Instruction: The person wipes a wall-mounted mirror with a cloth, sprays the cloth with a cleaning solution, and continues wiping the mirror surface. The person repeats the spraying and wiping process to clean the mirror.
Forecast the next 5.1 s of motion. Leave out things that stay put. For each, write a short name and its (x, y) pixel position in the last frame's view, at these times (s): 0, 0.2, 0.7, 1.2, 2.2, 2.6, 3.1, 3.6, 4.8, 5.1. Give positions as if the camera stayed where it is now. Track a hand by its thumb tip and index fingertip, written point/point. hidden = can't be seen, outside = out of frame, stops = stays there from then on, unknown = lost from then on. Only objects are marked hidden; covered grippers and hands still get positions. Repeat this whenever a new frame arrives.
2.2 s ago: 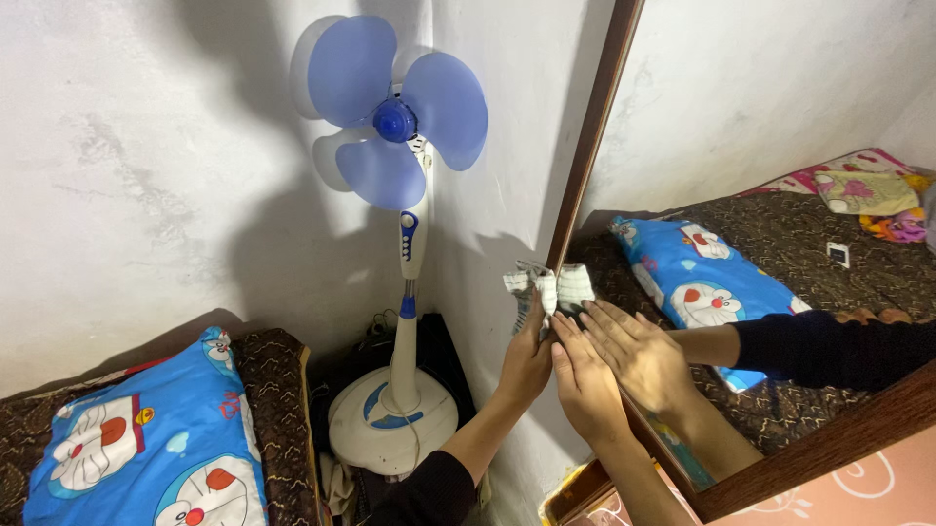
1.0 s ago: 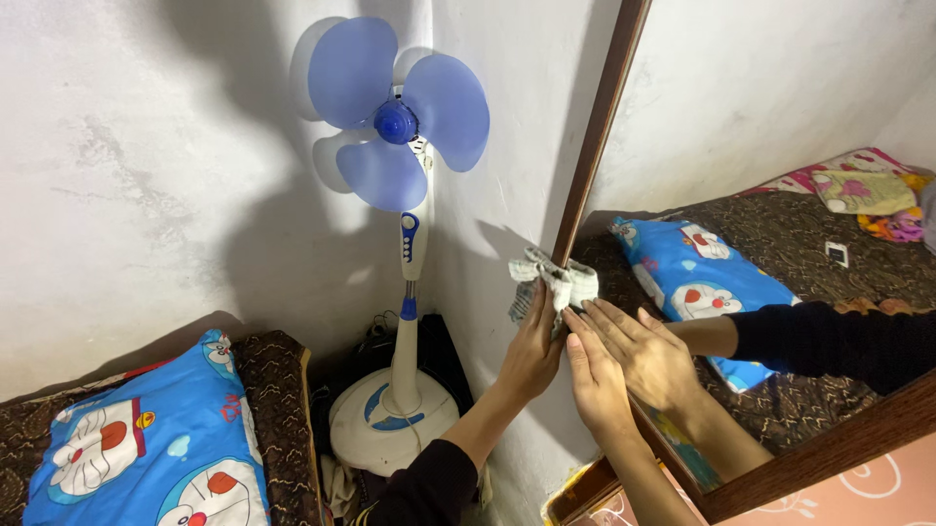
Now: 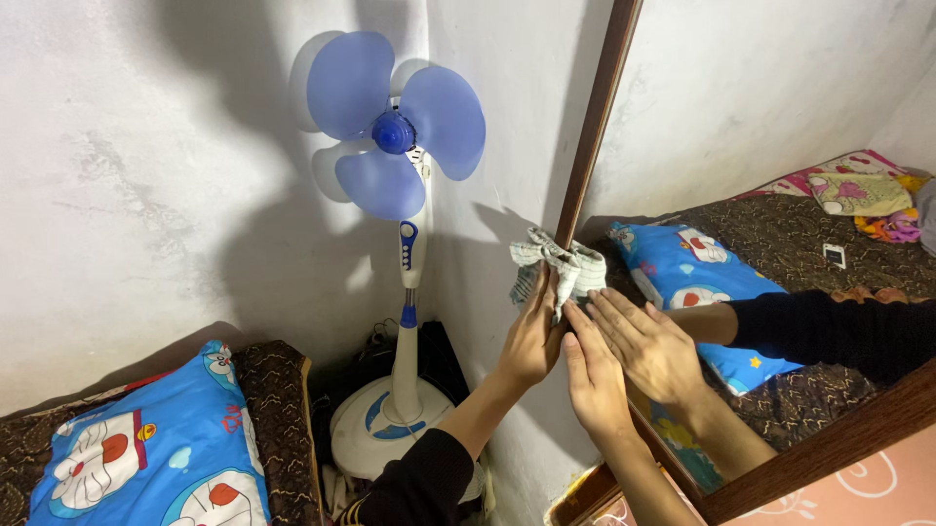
striped checked cloth: (543, 269) (536, 281) (537, 275) (536, 285) (545, 238) (546, 231) (548, 234) (546, 244) (556, 191) (558, 192)
left hand: (564, 319)/(548, 269) (554, 328)/(545, 284) (553, 315)/(542, 272) (558, 330)/(551, 283) (569, 288)/(554, 244) (570, 284)/(551, 232) (572, 281)/(555, 233) (568, 288)/(553, 241) (584, 240)/(559, 184) (584, 245)/(560, 190)
right hand: (569, 339)/(569, 308) (571, 340)/(569, 311) (574, 334)/(570, 304) (580, 330)/(576, 301) (581, 315)/(581, 279) (583, 310)/(582, 276) (586, 303)/(586, 270) (587, 297)/(587, 261) (601, 279)/(601, 241) (601, 266)/(606, 223)

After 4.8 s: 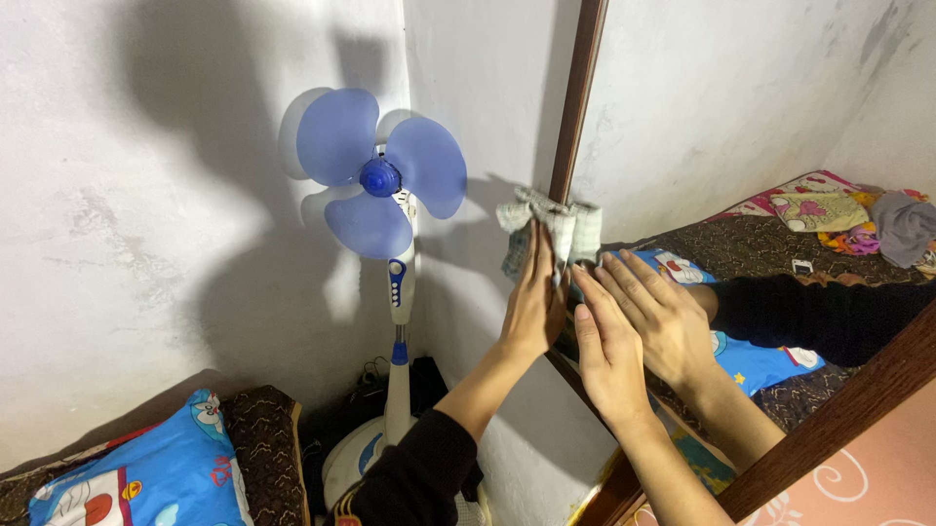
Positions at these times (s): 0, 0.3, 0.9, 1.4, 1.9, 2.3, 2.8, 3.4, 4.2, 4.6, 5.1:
striped checked cloth: (534, 228) (536, 228) (537, 228) (548, 193) (549, 155) (551, 140) (548, 147) (550, 137) (560, 106) (567, 52) (574, 9)
left hand: (564, 272)/(536, 221) (563, 277)/(537, 227) (569, 272)/(544, 222) (577, 239)/(554, 192) (576, 195)/(557, 146) (576, 184)/(557, 129) (576, 183)/(551, 135) (578, 175)/(558, 122) (596, 149)/(569, 96) (601, 92)/(575, 38) (604, 48)/outside
right hand: (581, 308)/(578, 272) (579, 295)/(581, 255) (578, 277)/(581, 229) (581, 262)/(586, 213) (579, 250)/(587, 193) (580, 248)/(585, 191) (580, 242)/(585, 188) (585, 237)/(592, 181) (592, 190)/(604, 126) (610, 137)/(628, 66) (621, 107)/(641, 23)

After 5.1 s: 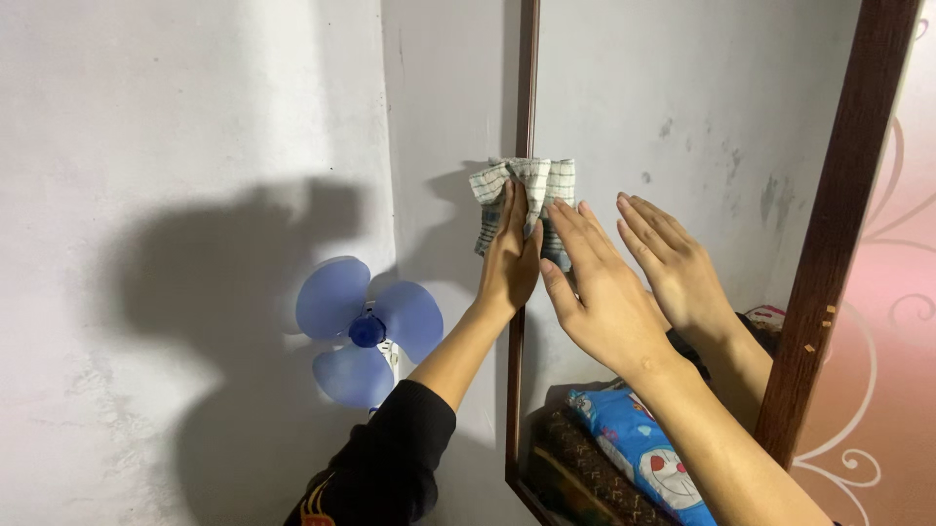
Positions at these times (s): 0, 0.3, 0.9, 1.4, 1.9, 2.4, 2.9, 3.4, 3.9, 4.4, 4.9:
striped checked cloth: (510, 196) (516, 215) (520, 171) (523, 151) (526, 122) (521, 78) (518, 47) (527, 21) outside outside outside
left hand: (537, 221)/(514, 181) (544, 245)/(521, 201) (546, 198)/(527, 157) (548, 179)/(530, 140) (550, 152)/(532, 114) (548, 108)/(528, 63) (545, 75)/(522, 33) (554, 51)/(533, 9) (557, 10)/outside outside outside
right hand: (549, 267)/(554, 209) (553, 282)/(559, 218) (572, 242)/(583, 175) (578, 240)/(585, 175) (580, 189)/(585, 117) (590, 175)/(590, 101) (572, 131)/(581, 51) (574, 86)/(588, 16) (592, 62)/outside (592, 57)/outside (605, 51)/outside

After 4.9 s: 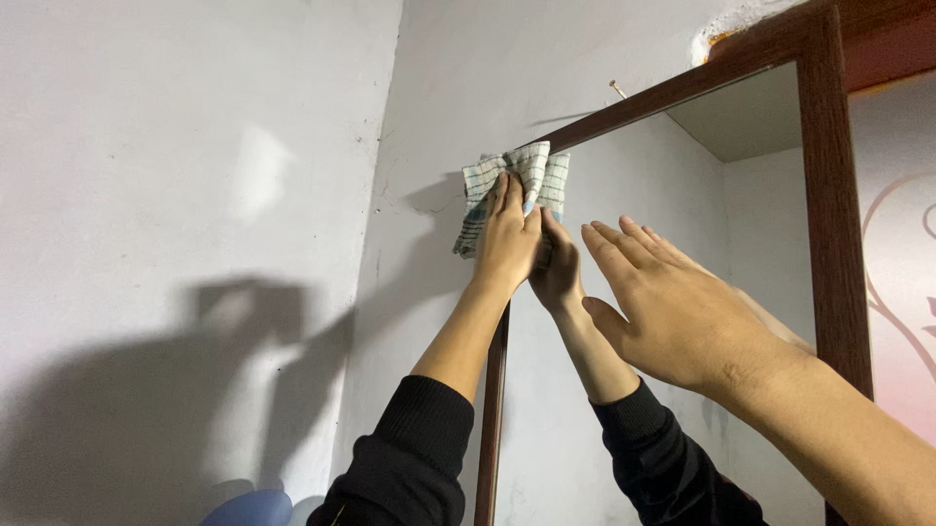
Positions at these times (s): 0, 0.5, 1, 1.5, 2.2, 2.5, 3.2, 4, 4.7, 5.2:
striped checked cloth: (505, 188) (510, 173) (559, 149) (528, 164) (484, 232) (478, 301) (478, 472) outside outside outside
left hand: (534, 204)/(510, 175) (544, 181)/(519, 152) (589, 175)/(571, 129) (563, 186)/(542, 143) (503, 244)/(495, 222) (500, 318)/(486, 288) (505, 510)/(485, 455) outside outside outside
right hand: (598, 301)/(600, 227) (595, 264)/(595, 192) (607, 254)/(602, 175) (623, 252)/(628, 171) (609, 316)/(610, 238) (590, 366)/(584, 286) outside outside outside outside

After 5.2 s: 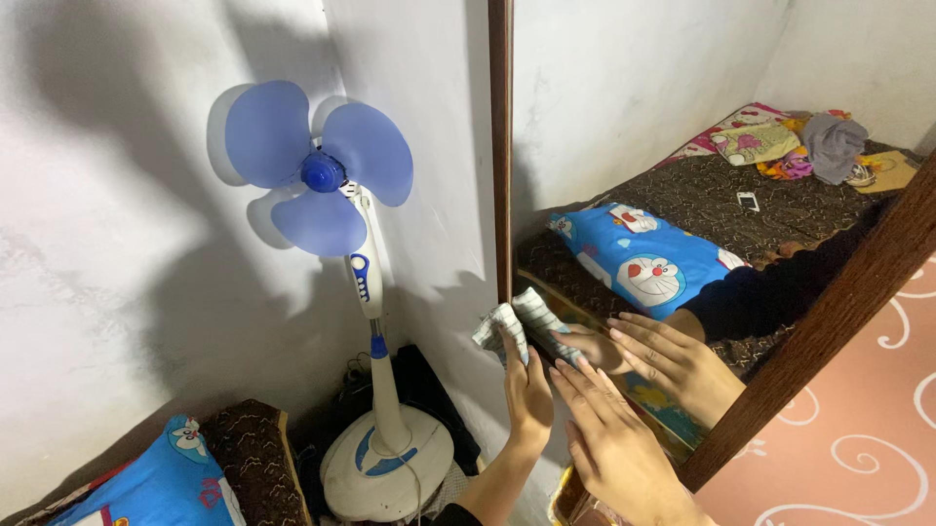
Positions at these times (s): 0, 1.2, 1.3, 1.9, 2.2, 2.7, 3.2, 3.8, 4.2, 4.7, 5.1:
striped checked cloth: (500, 332) (552, 384) (565, 390) (607, 427) (642, 458) (678, 503) outside outside outside outside outside
left hand: (529, 347)/(507, 322) (584, 409)/(557, 378) (597, 416)/(566, 381) (640, 458)/(617, 418) (676, 499)/(643, 442) outside/(684, 489) outside/(692, 522) outside outside outside outside
right hand: (576, 442)/(561, 374) (707, 477)/(759, 447) (705, 475)/(729, 443) (701, 474)/(711, 436) (708, 480)/(717, 442) (716, 490)/(725, 450) (718, 511)/(725, 468) outside/(748, 489) outside outside outside

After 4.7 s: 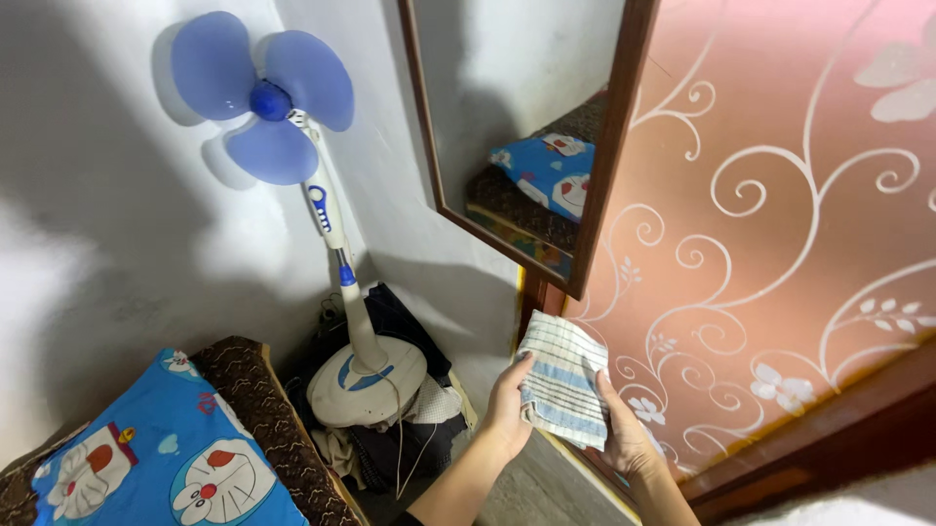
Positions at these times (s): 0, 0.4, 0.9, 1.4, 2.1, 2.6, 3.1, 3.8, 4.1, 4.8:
striped checked cloth: (563, 380) (596, 404) (710, 418) (719, 437) (638, 462) (602, 449) (577, 422) (570, 416) (571, 410) (574, 398)
blue spray bottle with white trigger: (651, 451) (651, 451) (651, 451) (651, 451) (651, 451) (651, 451) (665, 381) (663, 392) (686, 388) (733, 423)
left hand: (527, 357)/(549, 355) (552, 377)/(554, 374) (504, 352)/(507, 343) (571, 396)/(570, 386) (619, 436)/(624, 448) (593, 434)/(602, 442) (572, 413)/(577, 413) (564, 407)/(571, 407) (563, 400)/(570, 402) (564, 386)/(573, 383)
right hand: (603, 370)/(566, 382) (617, 404)/(609, 397) (729, 422)/(721, 412) (724, 441)/(721, 439) (649, 460)/(637, 455) (619, 446)/(609, 447) (622, 424)/(640, 417) (619, 444)/(630, 435) (619, 444)/(627, 418) (621, 443)/(618, 408)

